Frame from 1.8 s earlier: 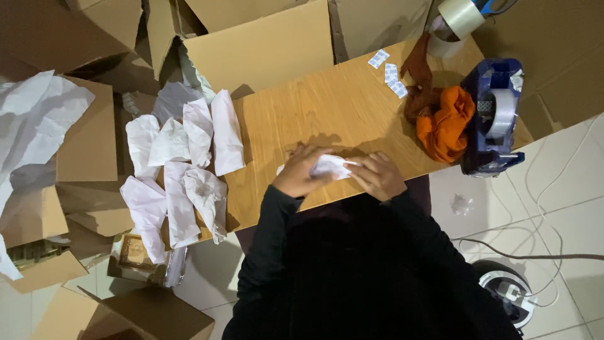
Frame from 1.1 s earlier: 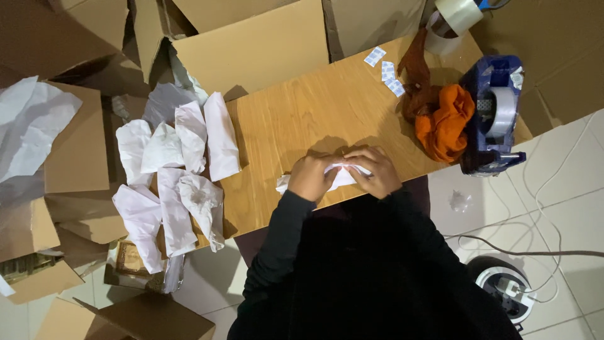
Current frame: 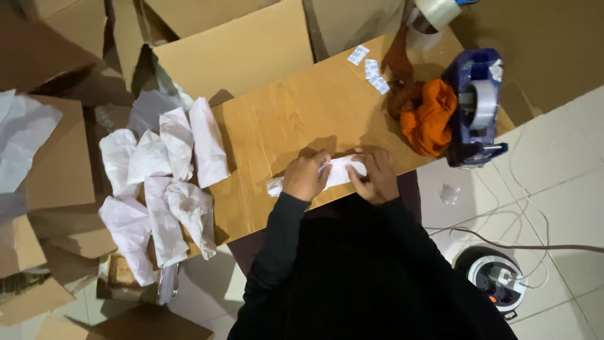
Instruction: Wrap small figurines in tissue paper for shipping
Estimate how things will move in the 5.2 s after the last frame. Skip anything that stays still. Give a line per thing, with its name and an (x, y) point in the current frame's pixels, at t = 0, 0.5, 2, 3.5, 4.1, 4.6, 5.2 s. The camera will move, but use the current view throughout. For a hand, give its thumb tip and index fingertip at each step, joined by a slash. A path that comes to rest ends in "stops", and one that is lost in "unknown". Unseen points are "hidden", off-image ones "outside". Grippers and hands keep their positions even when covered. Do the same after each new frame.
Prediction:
white tissue-wrapped figurine: (323, 175) (330, 175) (335, 174) (338, 170) stops
left hand: (329, 170)/(328, 164) (334, 168)/(331, 163) (341, 165)/(335, 162) (341, 163)/(337, 157) (339, 164)/(337, 159) stops
right hand: (348, 168)/(354, 159) (521, 139)/(514, 141) (494, 154)/(491, 170) (495, 155)/(477, 165) (497, 155)/(481, 164) stops

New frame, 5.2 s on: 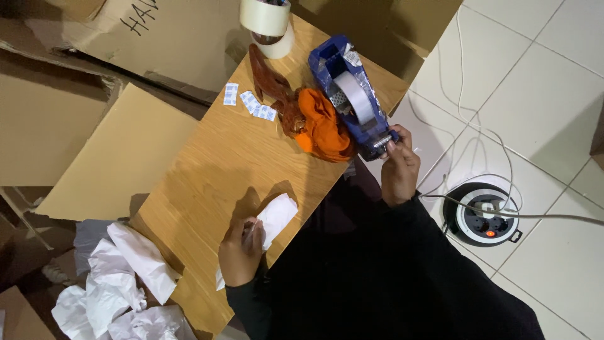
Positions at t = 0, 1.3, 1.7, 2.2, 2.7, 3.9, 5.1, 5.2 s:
white tissue-wrapped figurine: (262, 231) (262, 232) (261, 232) (258, 234) (255, 237) (246, 243) stops
left hand: (258, 225)/(255, 222) (260, 223)/(255, 222) (256, 224)/(252, 222) (257, 223)/(252, 223) (254, 227)/(250, 225) (250, 234)/(245, 225) (253, 247)/(240, 232) (257, 262)/(234, 240)
right hand: (390, 142)/(384, 158) (395, 139)/(387, 154) (392, 139)/(389, 157) (399, 148)/(391, 151) (326, 195)/(325, 192) (255, 234)/(255, 232) (265, 230)/(265, 201) (266, 224)/(269, 200)

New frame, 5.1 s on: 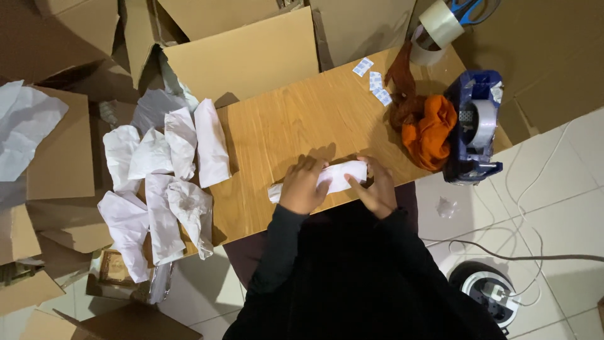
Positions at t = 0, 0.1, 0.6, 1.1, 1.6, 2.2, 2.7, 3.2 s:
white tissue-wrapped figurine: (323, 180) (322, 182) (316, 185) (306, 169) (212, 193) (130, 193) (138, 194) (140, 189)
left hand: (328, 185)/(326, 168) (325, 198)/(318, 170) (312, 205)/(304, 177) (300, 192)/(284, 169) (234, 194)/(207, 178) (127, 175)/(134, 199) (133, 159)/(151, 177) (145, 155)/(156, 177)
right hand: (344, 179)/(359, 158) (349, 175)/(362, 159) (334, 178)/(336, 166) (360, 165)/(357, 153) (357, 164)/(353, 157) (355, 165)/(351, 157) (351, 167)/(350, 163) (348, 169)/(347, 163)

